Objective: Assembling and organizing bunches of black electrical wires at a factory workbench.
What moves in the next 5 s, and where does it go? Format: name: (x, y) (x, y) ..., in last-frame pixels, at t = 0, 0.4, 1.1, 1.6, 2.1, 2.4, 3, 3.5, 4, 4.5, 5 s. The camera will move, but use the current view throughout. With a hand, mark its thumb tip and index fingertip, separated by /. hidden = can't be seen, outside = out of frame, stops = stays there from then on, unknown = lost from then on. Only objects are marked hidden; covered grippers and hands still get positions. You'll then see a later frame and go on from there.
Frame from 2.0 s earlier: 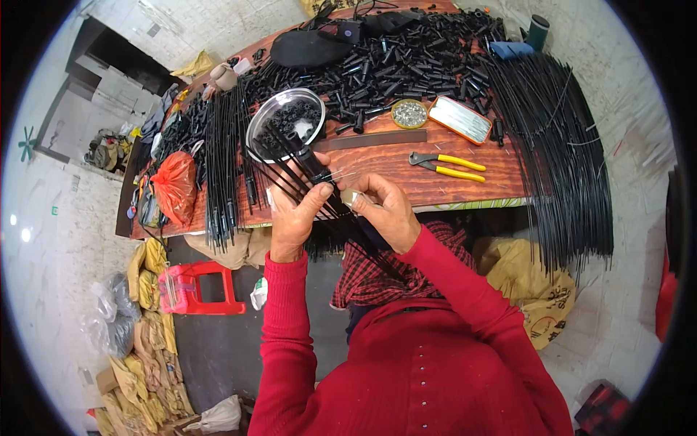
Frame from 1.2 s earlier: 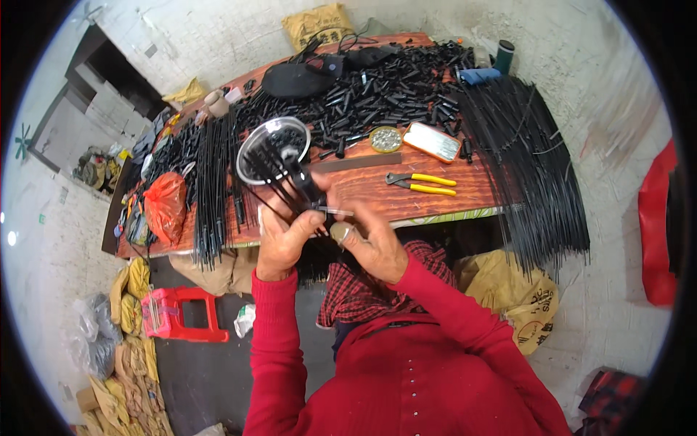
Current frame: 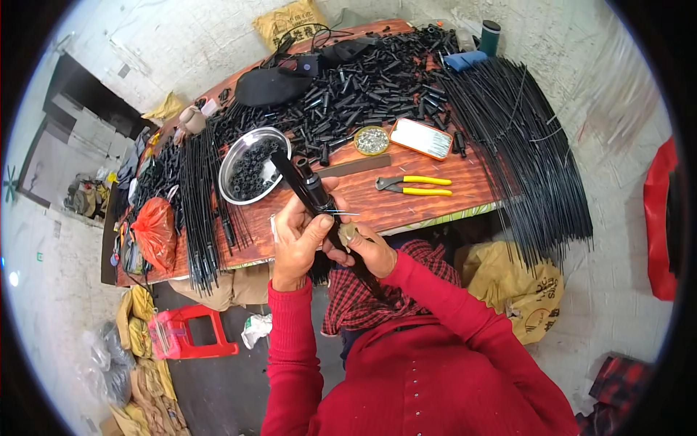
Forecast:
black rib bundle with plastic hub: (327, 220) (321, 224) (320, 229) (326, 229) (323, 226) (324, 221) (329, 213) stops
left hand: (333, 214)/(329, 179) (324, 216)/(320, 183) (321, 223)/(322, 187) (331, 230)/(329, 194) (328, 224)/(325, 190) (331, 219)/(325, 190) (339, 206)/(330, 181) (338, 199)/(332, 174) (339, 203)/(334, 180) (342, 202)/(335, 176) (346, 201)/(337, 178)
right hand: (349, 229)/(331, 248) (347, 230)/(322, 248) (336, 219)/(308, 222) (343, 226)/(322, 240) (339, 222)/(325, 244) (342, 219)/(321, 233) (347, 211)/(323, 223) (373, 206)/(370, 189) (368, 227)/(364, 216) (373, 209)/(361, 191) (413, 203)/(410, 187)

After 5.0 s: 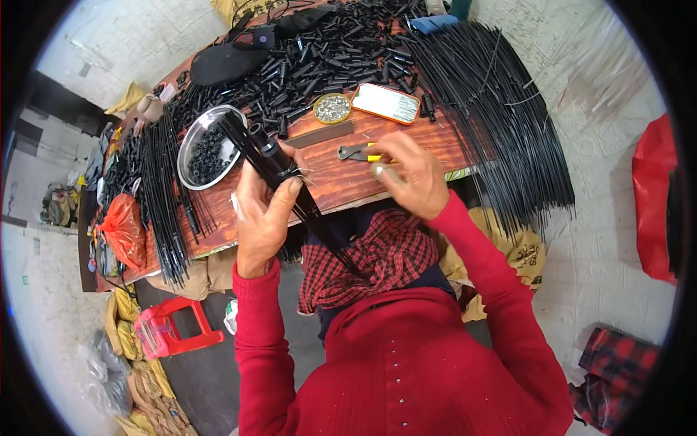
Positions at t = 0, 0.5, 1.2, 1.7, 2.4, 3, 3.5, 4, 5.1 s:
black rib bundle with plastic hub: (285, 185) (280, 190) (286, 193) (293, 189) (292, 183) (285, 180) (285, 183) (280, 194) (277, 199)
yellow-handled cutting pliers: (368, 153) (368, 154) (320, 185) (325, 162) (302, 194) (301, 191) (321, 194) (314, 184) (314, 182)
left hand: (299, 174)/(289, 150) (290, 179)/(280, 154) (302, 182)/(285, 151) (310, 176)/(293, 145) (306, 177)/(286, 128) (302, 172)/(277, 135) (304, 180)/(280, 131) (296, 185)/(283, 152) (300, 189)/(288, 156)
right hand: (379, 171)/(375, 153) (392, 166)/(396, 150) (396, 180)/(374, 167) (416, 149)/(383, 130) (391, 147)/(379, 132) (392, 139)/(374, 124) (401, 160)/(402, 140) (403, 174)/(394, 150) (388, 190)/(381, 171)

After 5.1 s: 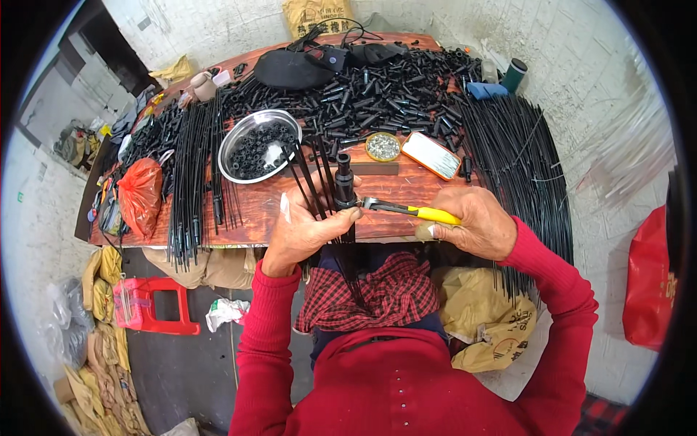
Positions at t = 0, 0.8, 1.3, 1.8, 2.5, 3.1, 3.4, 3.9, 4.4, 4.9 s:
black rib bundle with plastic hub: (334, 216) (323, 223) (319, 217) (319, 213) (334, 217) (333, 214) (325, 213) (331, 218) (339, 218) (339, 216)
yellow-handled cutting pliers: (413, 211) (400, 228) (395, 233) (390, 229) (407, 235) (408, 229) (401, 221) (407, 229) (415, 227) (413, 217)
left hand: (358, 213)/(354, 181) (347, 221)/(340, 187) (343, 219)/(335, 197) (341, 213)/(333, 190) (357, 218)/(357, 193) (354, 214)/(354, 189) (348, 212)/(344, 187) (349, 221)/(346, 189) (359, 218)/(358, 190) (362, 212)/(359, 189)
right hand: (431, 233)/(428, 215) (411, 234)/(413, 251) (407, 233)/(417, 269) (413, 256)/(406, 251) (436, 220)/(419, 269) (437, 223)/(421, 261) (433, 236)/(423, 231) (431, 204)/(419, 266) (437, 273)/(434, 247) (423, 234)/(420, 226)

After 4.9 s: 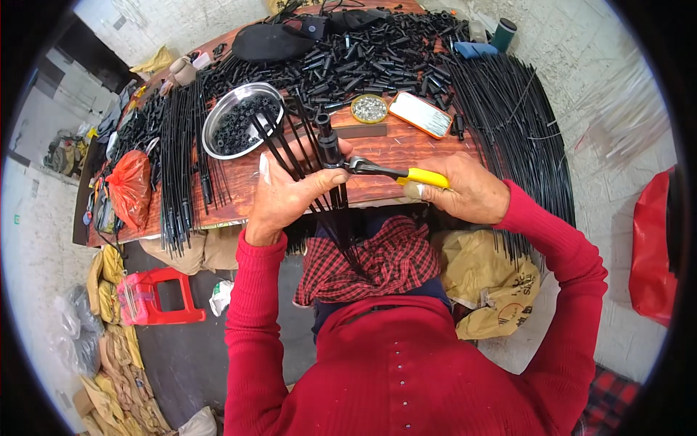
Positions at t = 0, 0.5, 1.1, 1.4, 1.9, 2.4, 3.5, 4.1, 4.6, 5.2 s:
yellow-handled cutting pliers: (403, 174) (407, 182) (405, 181) (405, 182) (391, 193) (396, 201) (354, 143) (368, 157) (385, 189) (390, 185)
left hand: (346, 171)/(342, 147) (347, 171)/(345, 144) (345, 175)/(343, 148) (345, 177)/(343, 149) (332, 185)/(331, 158) (335, 183)/(333, 153) (332, 182)/(322, 135) (329, 181)/(325, 139) (338, 186)/(332, 156) (342, 184)/(337, 160)
right hand: (414, 191)/(412, 184) (418, 195)/(408, 201) (420, 191)/(407, 201) (417, 192)/(411, 209) (395, 198)/(404, 221) (403, 208)/(418, 239) (343, 187)/(338, 160) (373, 179)/(359, 174) (401, 209)/(388, 195) (414, 203)/(399, 192)

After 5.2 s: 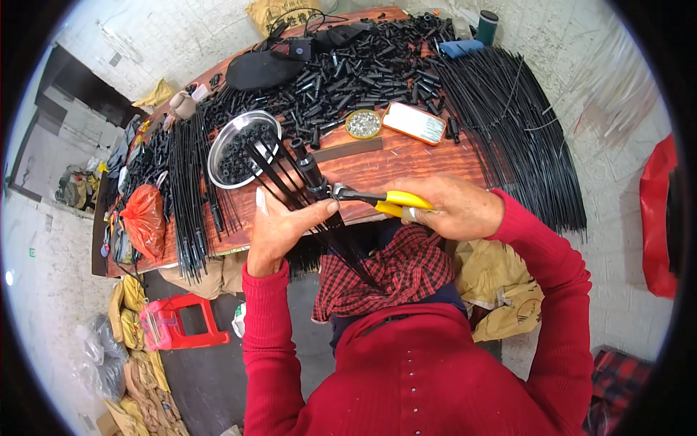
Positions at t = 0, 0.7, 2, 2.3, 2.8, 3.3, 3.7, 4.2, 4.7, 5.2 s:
yellow-handled cutting pliers: (382, 201) (376, 201) (390, 219) (395, 209) (393, 207) (398, 213) (401, 217) (401, 214) (402, 203) (402, 204)
left hand: (336, 206)/(329, 183) (332, 202)/(322, 181) (339, 217)/(332, 185) (340, 213)/(338, 181) (340, 210)/(339, 178) (347, 210)/(346, 177) (347, 216)/(349, 180) (352, 207)/(352, 180) stops
right hand: (408, 216)/(393, 207) (395, 215)/(371, 189) (411, 242)/(403, 233) (420, 214)/(417, 207) (426, 241)/(420, 191) (428, 207)/(425, 240) (433, 219)/(426, 210) (429, 242)/(422, 217) (423, 221)/(402, 213) (420, 218)/(404, 217)

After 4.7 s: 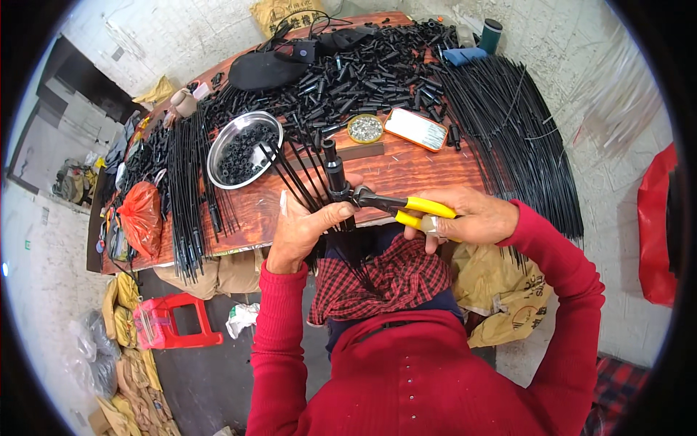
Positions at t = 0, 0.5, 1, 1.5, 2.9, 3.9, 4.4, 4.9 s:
black rib bundle with plastic hub: (330, 208) (330, 208) (330, 209) (328, 206) (320, 204) (319, 203) (317, 201) (315, 199)
yellow-handled cutting pliers: (404, 209) (405, 211) (403, 219) (399, 219) (386, 215) (385, 209) (383, 210) (374, 215)
left hand: (354, 207)/(354, 183) (354, 208)/(354, 182) (353, 213)/(355, 178) (351, 208)/(350, 173) (337, 204)/(339, 177) (326, 191)/(335, 170) (321, 191)/(333, 171) (314, 186)/(329, 168)
right hand: (425, 228)/(404, 219) (422, 225)/(406, 223) (415, 231)/(411, 245) (413, 230)/(404, 234) (398, 223)/(392, 237) (405, 220)/(392, 225) (400, 221)/(392, 230) (384, 224)/(379, 241)

